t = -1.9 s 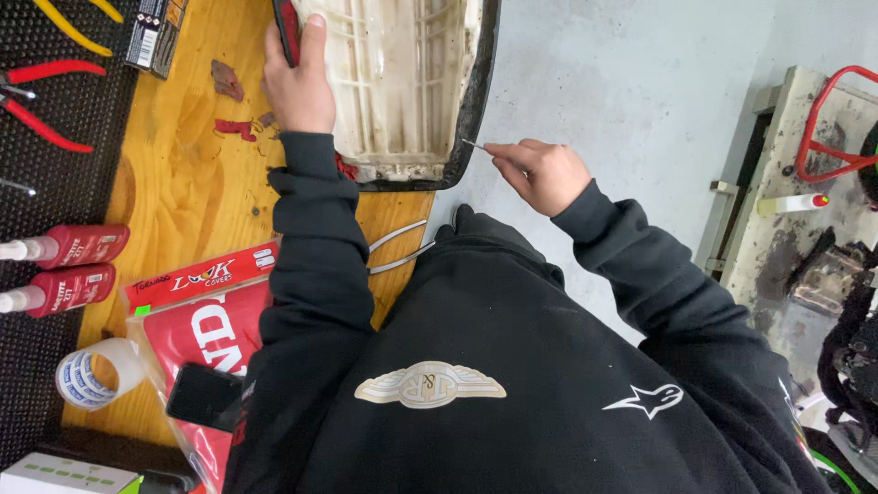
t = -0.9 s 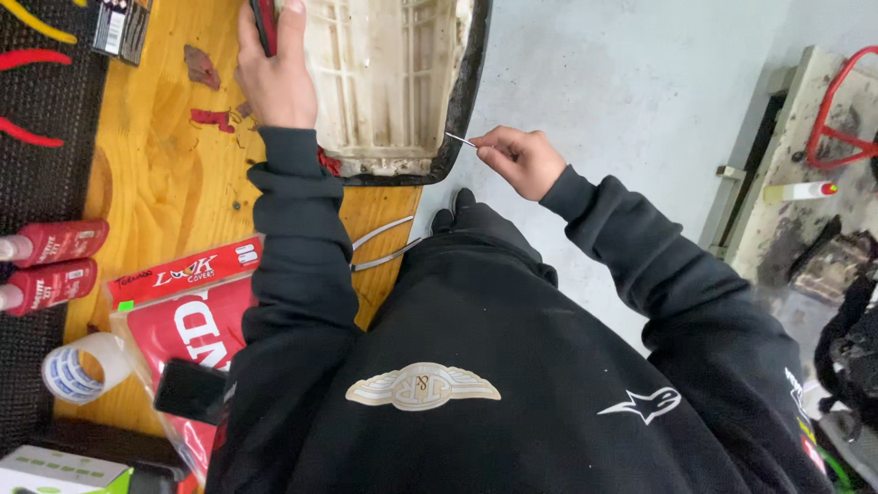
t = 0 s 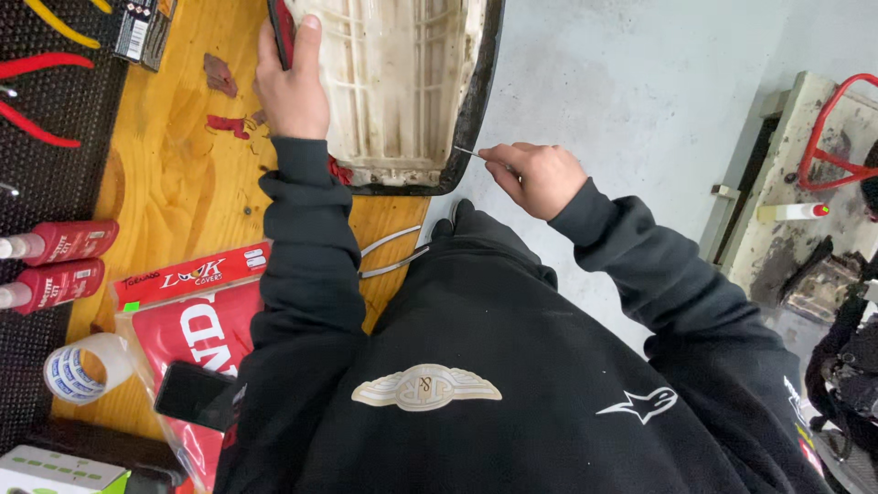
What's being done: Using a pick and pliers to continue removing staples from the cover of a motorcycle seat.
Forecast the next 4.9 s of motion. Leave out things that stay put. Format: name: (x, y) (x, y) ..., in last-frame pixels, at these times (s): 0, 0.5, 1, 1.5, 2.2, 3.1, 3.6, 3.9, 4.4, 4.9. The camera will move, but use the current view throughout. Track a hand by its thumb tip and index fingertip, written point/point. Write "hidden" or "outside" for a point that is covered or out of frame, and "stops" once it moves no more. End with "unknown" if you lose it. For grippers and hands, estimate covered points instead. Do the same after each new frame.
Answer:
motorcycle seat with white plastic base: (392, 73) (390, 71) (395, 76) (394, 72) (402, 35) (392, 20) (391, 27) (399, 38) (394, 50) (392, 51)
metal pick with orange-tipped handle: (490, 159) (486, 159) (484, 162) (485, 167) (489, 169) (488, 162) (486, 162) (496, 170) (490, 188) (483, 181)
left hand: (306, 29)/(280, 12) (308, 28)/(285, 12) (315, 22)/(283, 9) (313, 26)/(279, 9) (496, 157)/(492, 142) (493, 149)/(486, 142) (483, 151)/(504, 124) (463, 136)/(495, 102) (471, 127)/(479, 125) (480, 125)/(464, 127)
right hand: (493, 166)/(484, 153) (488, 170)/(484, 154) (485, 164)/(480, 170) (486, 159)/(476, 178) (476, 167)/(485, 173) (479, 163)/(481, 171) (483, 161)/(494, 163) (495, 179)/(495, 171) (488, 195)/(487, 190) (482, 185)/(484, 186)

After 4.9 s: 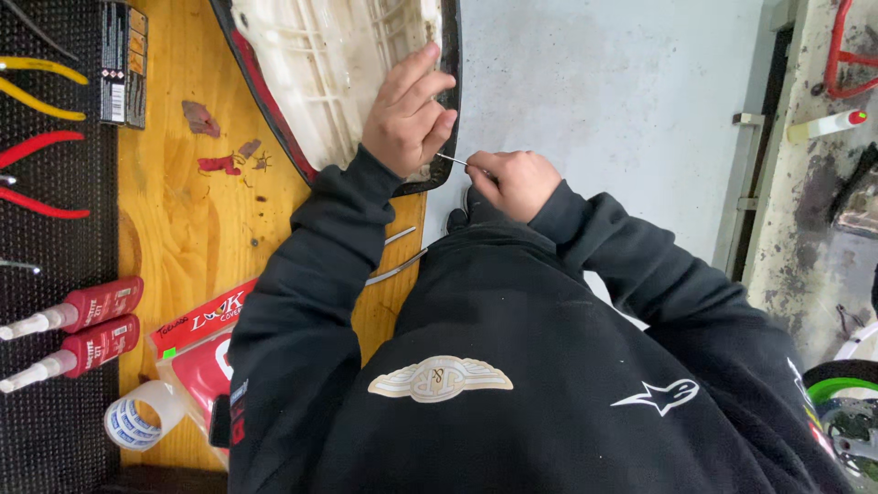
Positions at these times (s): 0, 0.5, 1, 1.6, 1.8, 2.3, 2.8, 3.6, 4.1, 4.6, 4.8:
motorcycle seat with white plastic base: (346, 58) (345, 51) (345, 43) (335, 47) (336, 44) (336, 37) (333, 42) (341, 38) outside outside outside
metal pick with orange-tipped handle: (472, 166) (477, 160) (475, 158) (460, 155) (456, 155) (454, 157) (466, 156) (459, 154) hidden hidden hidden
left hand: (450, 112)/(436, 117) (462, 110)/(446, 114) (466, 108)/(439, 118) (450, 105)/(424, 119) (451, 107)/(427, 120) (450, 108)/(427, 121) (448, 118)/(419, 126) (451, 106)/(431, 121) (488, 105)/(471, 110) (466, 130)/(450, 139) (468, 127)/(453, 140)
right hand: (471, 171)/(474, 171) (477, 164)/(490, 165) (474, 162)/(490, 164) (459, 164)/(462, 153) (452, 158)/(452, 172) (450, 163)/(459, 171) (470, 165)/(464, 152) (453, 153)/(465, 171) (453, 158)/(472, 160) stops

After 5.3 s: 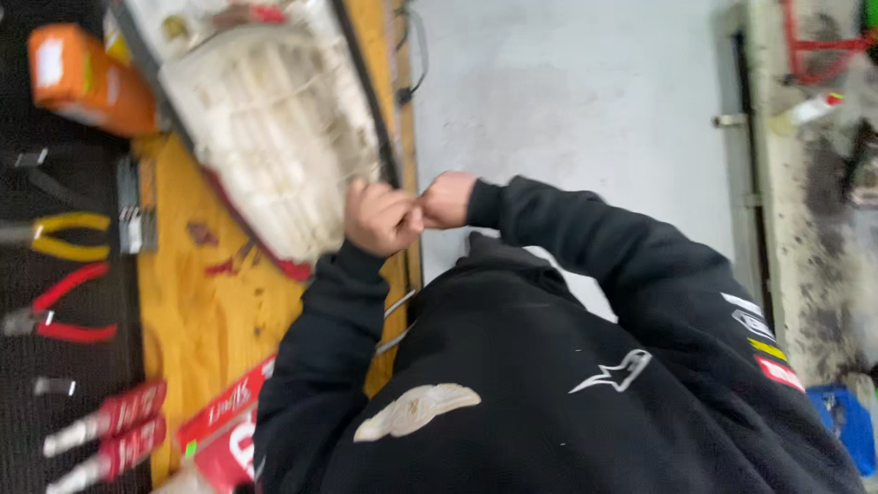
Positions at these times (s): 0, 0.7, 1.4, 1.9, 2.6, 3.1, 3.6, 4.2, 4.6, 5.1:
motorcycle seat with white plastic base: (274, 110) (280, 150) (293, 163) (294, 162) (293, 164) (294, 170) (295, 171) (283, 141) (277, 115) (285, 163)
metal pick with orange-tipped handle: hidden (431, 207) (387, 273) (363, 271) (380, 262) stops
silver metal pliers: (392, 307) (392, 307) (392, 307) (392, 307) (387, 336) (478, 249) (466, 234) (468, 266) (456, 245) (456, 247)
left hand: (421, 208)/(410, 213) (355, 215)/(386, 177) (366, 160)/(343, 134) (376, 179)/(341, 131) (369, 173)/(338, 135) (369, 173)/(337, 139) (370, 173)/(338, 141) (373, 169)/(340, 130) (360, 159)/(338, 133) (359, 168)/(335, 141)
right hand: (418, 222)/(438, 208) (430, 217)/(427, 210) (388, 287)/(374, 276) (367, 282)/(349, 283) (422, 335)/(388, 312) (456, 288)/(481, 275) (454, 254)/(450, 266) (462, 287)/(469, 286) (465, 262)/(461, 288) (456, 258)/(454, 277)

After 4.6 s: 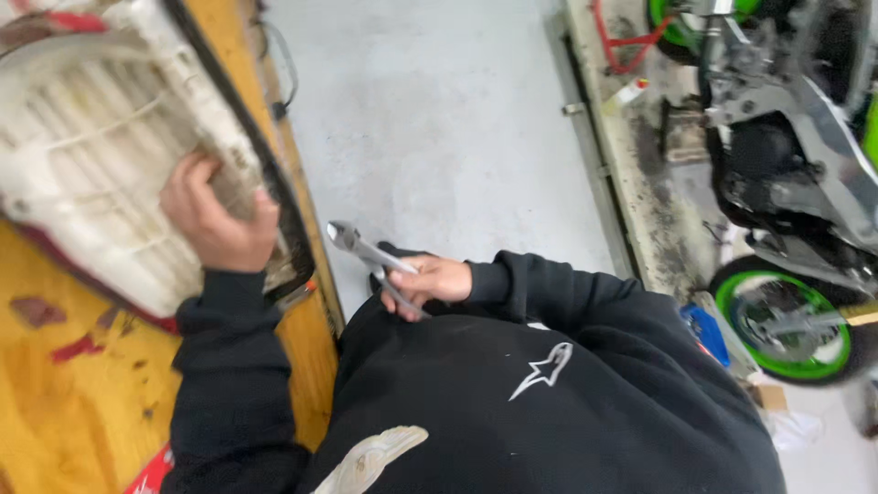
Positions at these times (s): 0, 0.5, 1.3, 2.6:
motorcycle seat with white plastic base: (130, 151) (151, 207) (153, 202) (161, 193)
left hand: (254, 188)/(218, 162) (253, 198)/(215, 172) (258, 198)/(218, 171) (294, 244)/(292, 252)
right hand: (391, 277)/(391, 304) (380, 275)/(381, 294) (360, 274)/(380, 287) (368, 288)/(358, 301)

